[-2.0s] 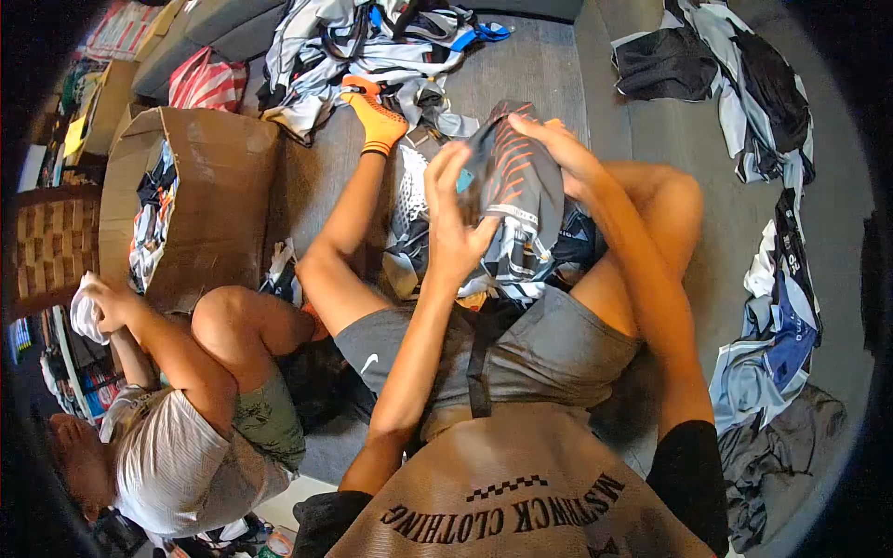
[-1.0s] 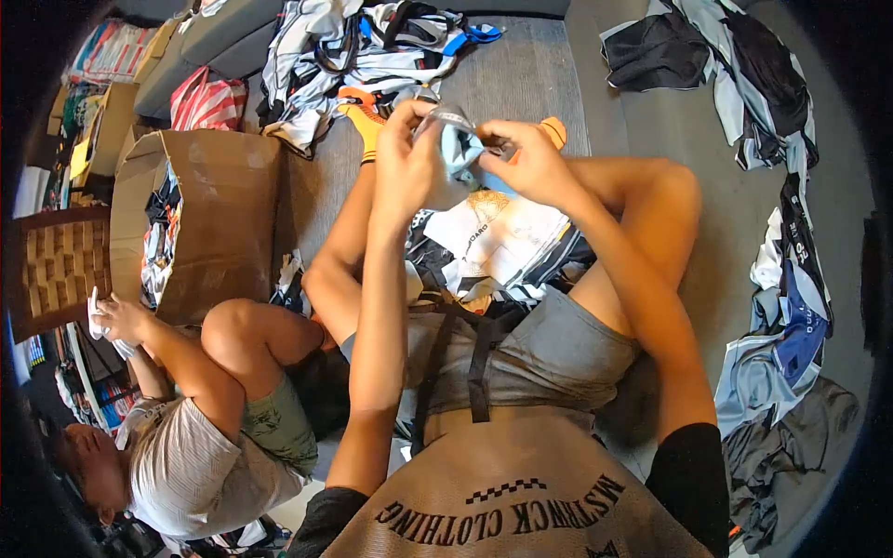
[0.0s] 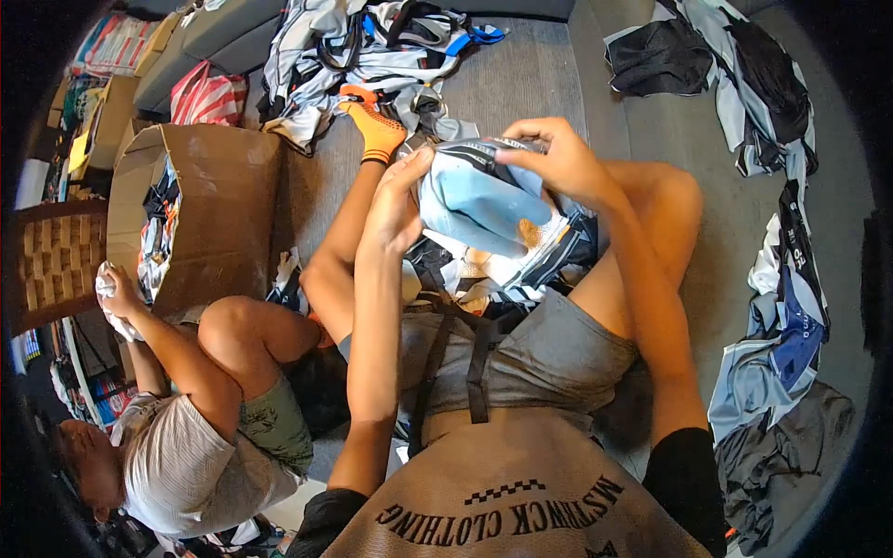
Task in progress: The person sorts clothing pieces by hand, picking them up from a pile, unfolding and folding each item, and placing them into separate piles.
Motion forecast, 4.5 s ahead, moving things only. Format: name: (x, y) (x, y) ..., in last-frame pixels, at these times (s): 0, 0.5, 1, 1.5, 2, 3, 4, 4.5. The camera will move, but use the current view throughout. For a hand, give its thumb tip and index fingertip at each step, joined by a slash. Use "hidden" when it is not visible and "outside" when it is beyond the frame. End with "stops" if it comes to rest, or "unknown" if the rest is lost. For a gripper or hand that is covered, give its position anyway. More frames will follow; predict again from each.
large gray fabric panel with orange stripes: (477, 193) (452, 184) (494, 149) (565, 148) (649, 230) (786, 361) (779, 336) (779, 336)
dark slate fabric piece with white backing: hidden hidden hidden hidden hidden hidden (419, 255) (477, 263)
left hand: (431, 156)/(444, 154) (408, 149)/(427, 147) (404, 190)/(396, 189) (455, 271)/(442, 276) (624, 395)/(623, 389) (475, 239)/(475, 228) (349, 248)/(363, 231) (450, 196)/(457, 199)
right hand: (504, 168)/(499, 159) (508, 141)/(492, 131) (604, 92)/(590, 69) (709, 96)/(701, 60) (718, 107)/(704, 61) (813, 362)/(828, 367) (506, 243)/(506, 239) (502, 242)/(497, 234)

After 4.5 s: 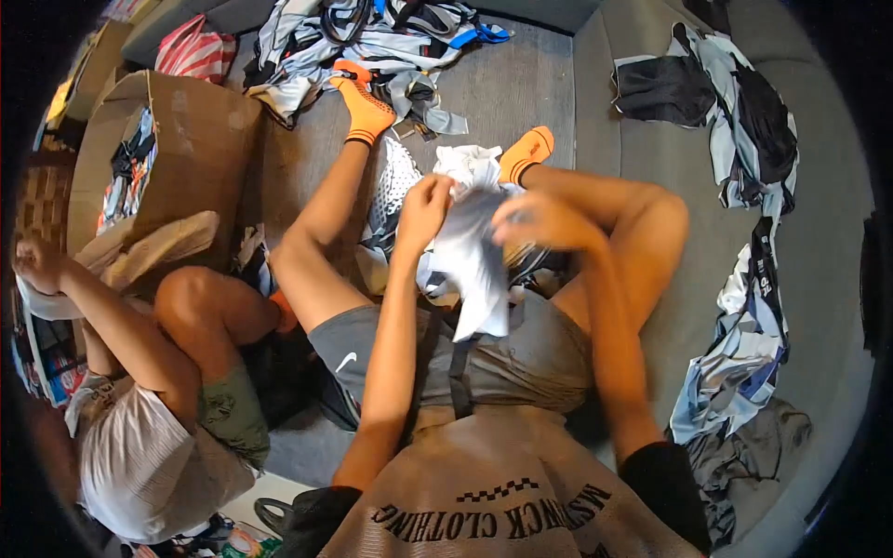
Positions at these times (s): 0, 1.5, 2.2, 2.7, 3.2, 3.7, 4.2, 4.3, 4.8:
dark slate fabric piece with white backing: (472, 258) (518, 192) (515, 207) (526, 271) (529, 150) (552, 194) (575, 231) (677, 34) hidden
left hand: (450, 187)/(455, 191) (527, 161)/(525, 165) (521, 188)/(524, 183) (420, 205)/(423, 209) (605, 268)/(613, 240) (573, 221)/(574, 242) (470, 210)/(472, 221) (474, 249)/(472, 254) (477, 248)/(475, 245)
right hand: (504, 240)/(498, 231) (556, 201)/(562, 202) (543, 188)/(538, 167) (529, 225)/(545, 218) (552, 155)/(554, 150) (555, 174)/(548, 159) (594, 190)/(593, 184) (700, 23)/(691, 22) (562, 177)/(553, 154)

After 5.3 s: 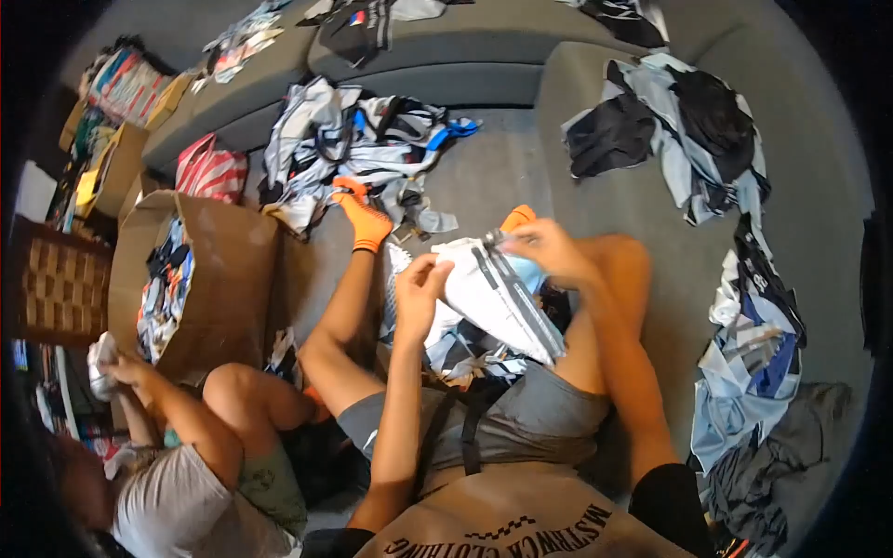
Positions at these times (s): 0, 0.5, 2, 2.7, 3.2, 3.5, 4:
orange and white fabric piece: (500, 296) (472, 279) (468, 296) (442, 292) (436, 304) stops
small gray fabric panel with orange stripes: hidden hidden (469, 261) (517, 223) (519, 274) (483, 258) (506, 261)
white fabric piece: hidden hidden (470, 321) (440, 320) (439, 331) (426, 329) (431, 333)
left hand: (444, 268)/(448, 264) (445, 275)/(457, 272) (445, 292)/(453, 283) (420, 290)/(430, 278) (410, 300)/(419, 284) stops
right hand: (508, 248)/(511, 251) (511, 225)/(510, 238) (490, 245)/(490, 245) (572, 183)/(562, 178) (516, 236)/(514, 233) stops

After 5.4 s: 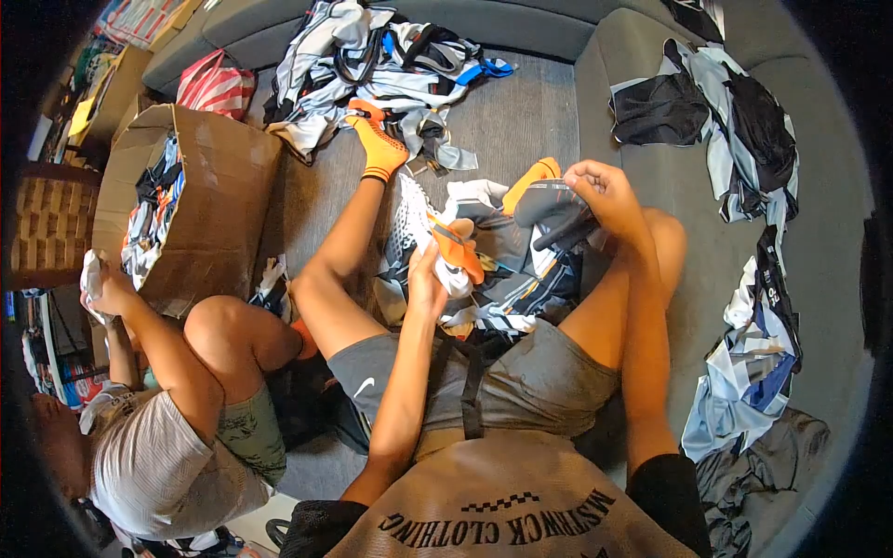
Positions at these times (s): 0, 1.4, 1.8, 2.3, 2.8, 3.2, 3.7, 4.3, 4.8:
orange and white fabric piece: hidden (461, 244) (486, 240) (471, 229) (485, 231) (479, 251) outside outside hidden
small gray fabric panel with orange stripes: (554, 212) (493, 235) stops
white fabric piece: hidden (425, 288) (477, 278) (450, 271) (439, 262) (414, 265) (372, 291) (681, 221) (784, 341)
right hand: (570, 184)/(566, 184) (499, 233)/(489, 224) (492, 225)/(482, 211) (498, 226)/(489, 221) (504, 213)/(498, 213) (491, 243)/(486, 230) unknown

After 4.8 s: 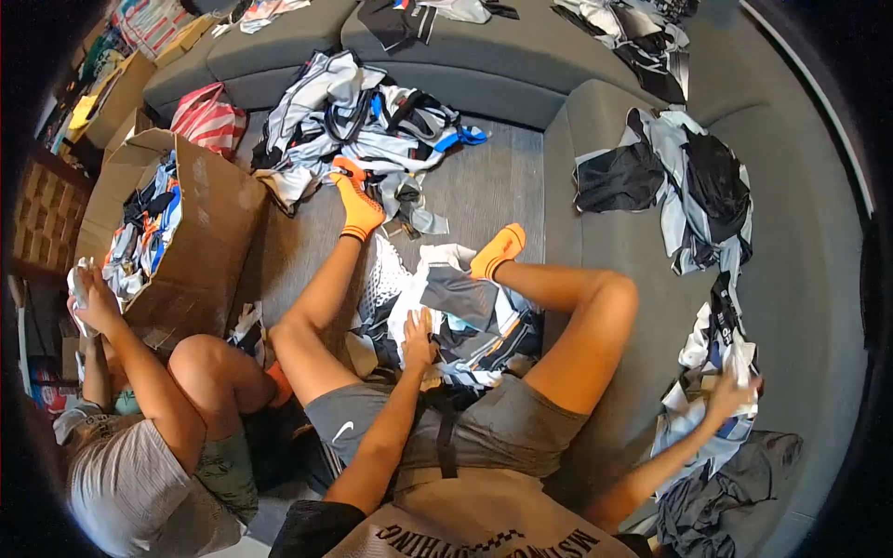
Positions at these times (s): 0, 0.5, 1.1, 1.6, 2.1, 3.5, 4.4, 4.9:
small gray fabric panel with orange stripes: (459, 294) (459, 294) (463, 278) (485, 273) (482, 293) (450, 285) (450, 291) (452, 284)
left hand: (430, 343)/(425, 308) (449, 333)/(454, 315) (465, 303)/(457, 268) (430, 283)/(441, 259) (456, 280)/(458, 274) (397, 286)/(396, 265) (375, 283)/(380, 267) (362, 280)/(359, 260)
right hand: (731, 367)/(755, 374) (593, 276)/(602, 252) (528, 244)/(522, 224) (492, 274)/(488, 265) (485, 257)/(473, 261) (502, 258)/(500, 256) (489, 260)/(483, 252) (507, 270)/(502, 259)

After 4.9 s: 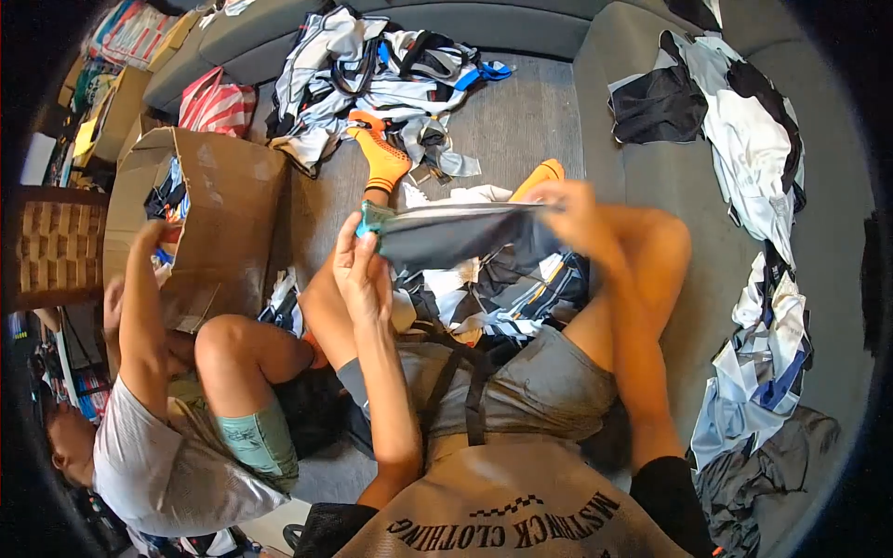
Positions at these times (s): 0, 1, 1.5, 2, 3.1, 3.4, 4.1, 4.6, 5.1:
small gray fabric panel with orange stripes: (463, 234) (499, 232) (521, 230) (524, 235) hidden hidden hidden hidden hidden
teal patterned fabric piece: (368, 220) (431, 287) (452, 266) (477, 255) (467, 304) (525, 245) outside stops
black fabric piece with white and orange end: hidden hidden hidden hidden hidden hidden (470, 300) (469, 254) (462, 233)
left hand: (369, 238)/(364, 217) (345, 276)/(352, 224) (359, 302)/(384, 278) (470, 279)/(463, 233) (470, 304)/(472, 304) (449, 291)/(461, 294) (480, 316)/(466, 285) (439, 249)/(473, 232) (439, 224)/(447, 220)
right hand: (537, 211)/(530, 199) (506, 296)/(505, 286) (530, 232)/(519, 219) (521, 242)/(509, 232) (631, 104)/(631, 66) (494, 71)/(493, 39) (476, 302)/(487, 290) (499, 243)/(494, 244) (501, 197)/(490, 184)

